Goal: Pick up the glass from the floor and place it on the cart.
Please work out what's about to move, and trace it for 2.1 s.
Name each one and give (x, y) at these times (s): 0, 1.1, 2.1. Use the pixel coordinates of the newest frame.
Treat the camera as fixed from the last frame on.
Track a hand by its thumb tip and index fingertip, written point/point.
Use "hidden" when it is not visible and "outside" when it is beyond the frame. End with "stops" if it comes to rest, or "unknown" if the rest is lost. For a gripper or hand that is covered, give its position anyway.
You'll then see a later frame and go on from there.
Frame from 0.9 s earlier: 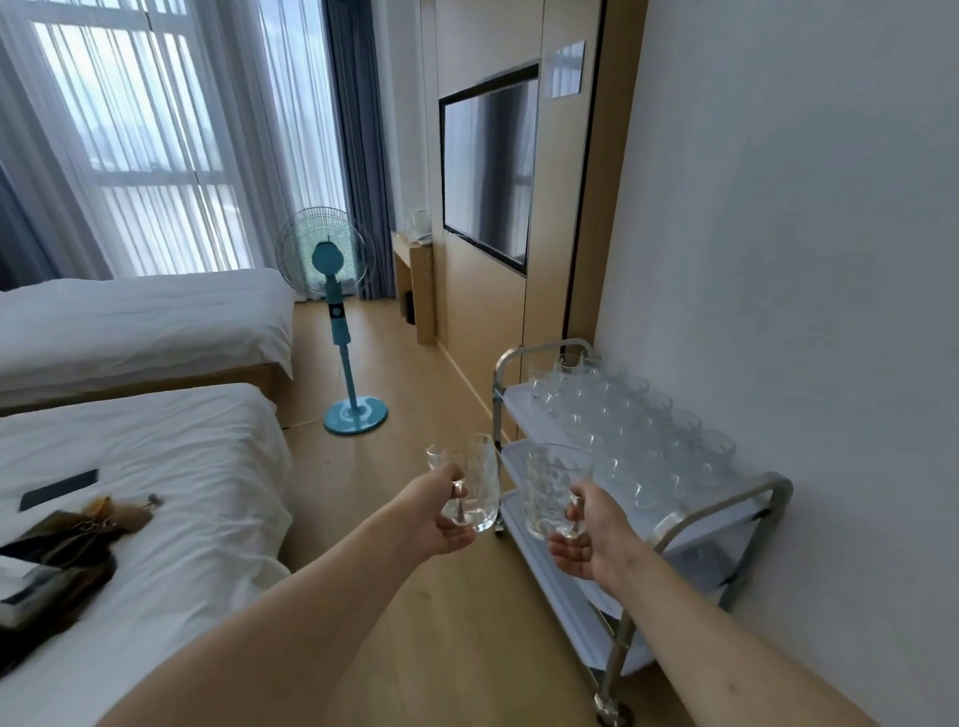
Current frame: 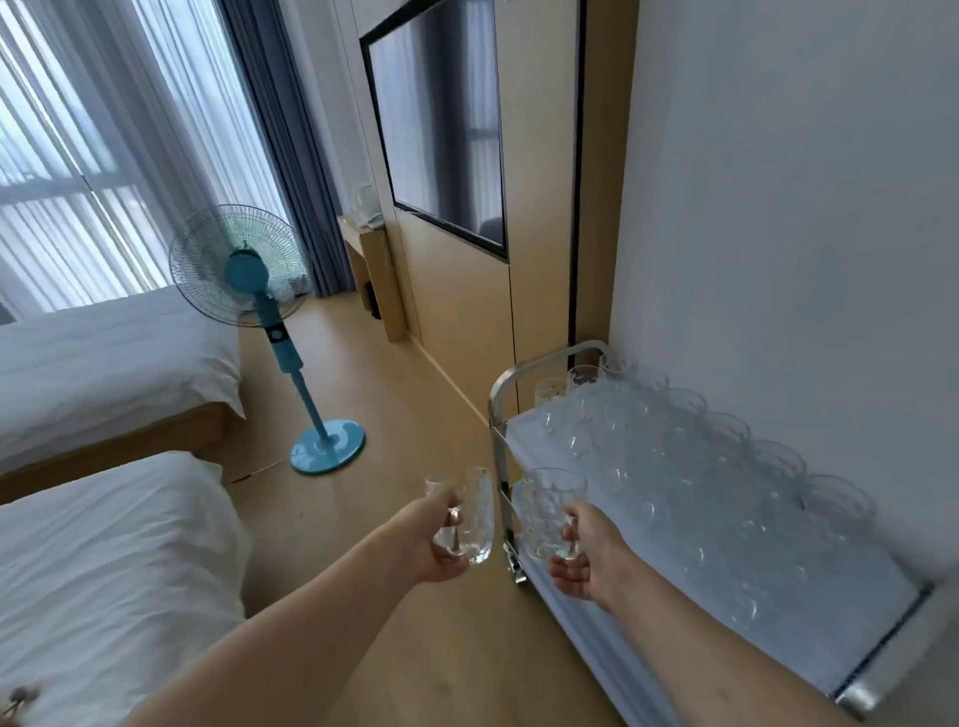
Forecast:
clear glass mug: (462, 514) (502, 414) (522, 412)
clear glass mug: (550, 513) (536, 426) (547, 433)
left hand: (464, 504)/(465, 522) (497, 427)/(503, 433) (518, 432)/(522, 440)
right hand: (564, 511)/(561, 535) (539, 442)/(533, 450) (544, 452)/(533, 455)

